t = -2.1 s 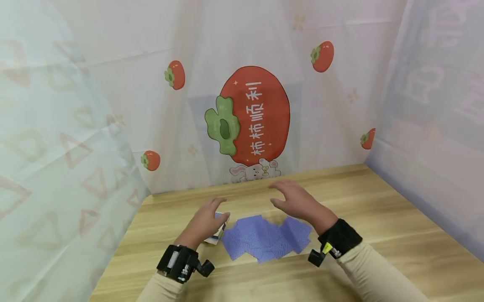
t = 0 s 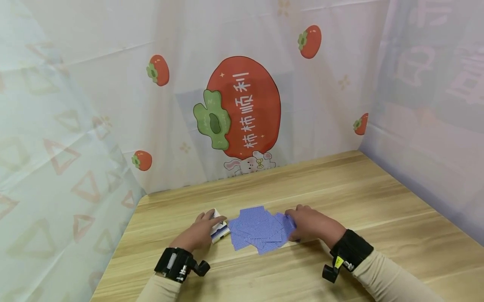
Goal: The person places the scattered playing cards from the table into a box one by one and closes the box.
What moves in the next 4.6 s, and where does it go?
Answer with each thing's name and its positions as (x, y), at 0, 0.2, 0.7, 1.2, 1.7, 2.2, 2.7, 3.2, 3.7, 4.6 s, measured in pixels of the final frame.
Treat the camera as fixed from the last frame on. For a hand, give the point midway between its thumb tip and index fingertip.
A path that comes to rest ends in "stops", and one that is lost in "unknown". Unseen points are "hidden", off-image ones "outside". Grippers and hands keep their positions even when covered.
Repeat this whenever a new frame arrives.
playing card box: (217, 226) (215, 224) (215, 224) (215, 221) (221, 214) (220, 209) (215, 200) (217, 199) (221, 196) (224, 198)
blue-backed playing card: (286, 225) (286, 225) (285, 226) (285, 227) (281, 227) (278, 223) (276, 216) (256, 204) (247, 207) (245, 209)
left hand: (212, 229) (214, 231) (211, 231) (209, 226) (213, 218) (217, 214) (212, 207) (215, 209) (221, 207) (225, 205)
right hand: (284, 229) (286, 229) (288, 230) (289, 231) (282, 230) (278, 227) (274, 217) (253, 206) (246, 210) (241, 213)

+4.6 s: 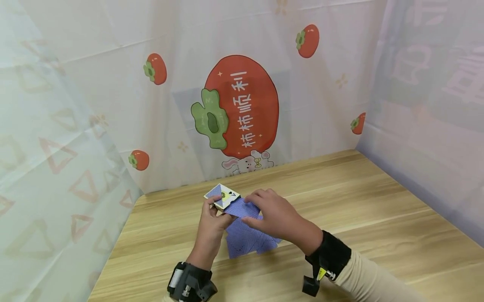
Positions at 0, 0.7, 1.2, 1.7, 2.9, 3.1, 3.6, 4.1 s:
playing card box: (222, 197) (226, 196) (230, 194) (218, 190) stops
left hand: (223, 205) (227, 204) (228, 204) (218, 201) (215, 197) stops
right hand: (240, 213) (236, 216) (244, 201) (262, 212) (269, 222) stops

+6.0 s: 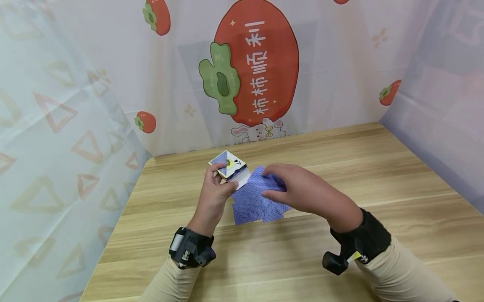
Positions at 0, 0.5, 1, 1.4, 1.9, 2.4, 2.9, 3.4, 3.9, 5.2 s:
playing card box: (228, 164) (232, 166) (238, 168) (241, 169) (238, 167) (243, 169) (235, 165) (232, 165) stops
pile of blue-backed playing cards: (257, 205) (257, 205) (257, 205) (257, 205) (257, 205) (257, 205) (257, 205) (257, 205) (257, 205) (248, 208)
blue-backed playing card: (266, 180) (256, 183) (254, 184) (255, 186) (252, 183) hidden hidden hidden hidden hidden
blue-backed playing card: hidden hidden hidden hidden hidden (284, 201) (284, 201) (284, 201) (283, 200) (266, 207)
left hand: (226, 175) (231, 176) (238, 179) (240, 180) (239, 177) (241, 180) (233, 177) (230, 176) stops
right hand: (259, 187) (251, 191) (249, 191) (247, 190) (250, 189) (259, 175) (270, 168) (281, 177) (284, 201) (266, 209)

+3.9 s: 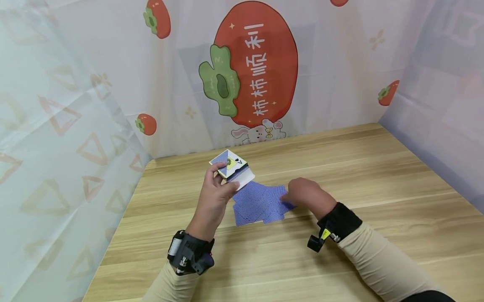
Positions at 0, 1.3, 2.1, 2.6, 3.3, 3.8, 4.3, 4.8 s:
playing card box: (228, 164) (231, 166) (231, 166) (231, 166) (235, 167) (236, 168) (238, 169) (242, 169)
pile of blue-backed playing cards: (259, 204) (248, 207) (255, 210) stops
blue-backed playing card: (283, 200) (266, 208) (260, 226) (264, 206) (259, 183) (255, 184) (255, 187) (250, 183)
left hand: (227, 174) (229, 176) (229, 176) (229, 176) (234, 176) (235, 178) (238, 179) (241, 181)
right hand: (284, 201) (267, 210) (257, 225) (260, 208) (257, 191) (251, 191) (247, 193) (255, 185)

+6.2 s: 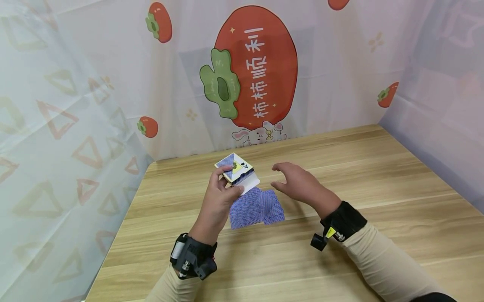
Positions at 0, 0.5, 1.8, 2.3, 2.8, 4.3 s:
pile of blue-backed playing cards: (256, 208) (256, 208) (256, 212) (272, 201) (268, 206) (268, 206)
blue-backed playing card: hidden hidden hidden (296, 185) (300, 182) (285, 180)
right hand: (269, 178) (270, 187) (249, 210) (294, 182) (310, 180) (284, 183)

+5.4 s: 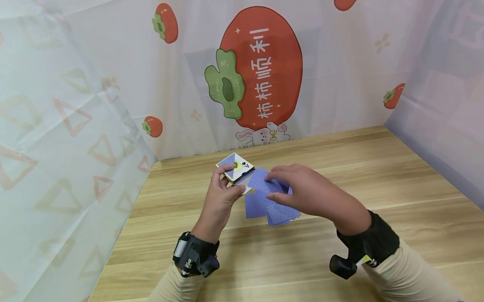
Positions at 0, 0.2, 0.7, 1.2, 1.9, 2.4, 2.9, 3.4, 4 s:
playing card box: (235, 168) (236, 168) (240, 169) (241, 169) (244, 170) (246, 170) (241, 169) stops
blue-backed playing card: (267, 182) (263, 184) (259, 186) (258, 186) (255, 184) hidden hidden hidden hidden
left hand: (234, 178) (235, 178) (238, 179) (240, 179) (244, 181) (244, 182) (239, 179) stops
right hand: (264, 190) (261, 192) (255, 193) (255, 191) (255, 191) (266, 178) (299, 160) (316, 168) (314, 175)

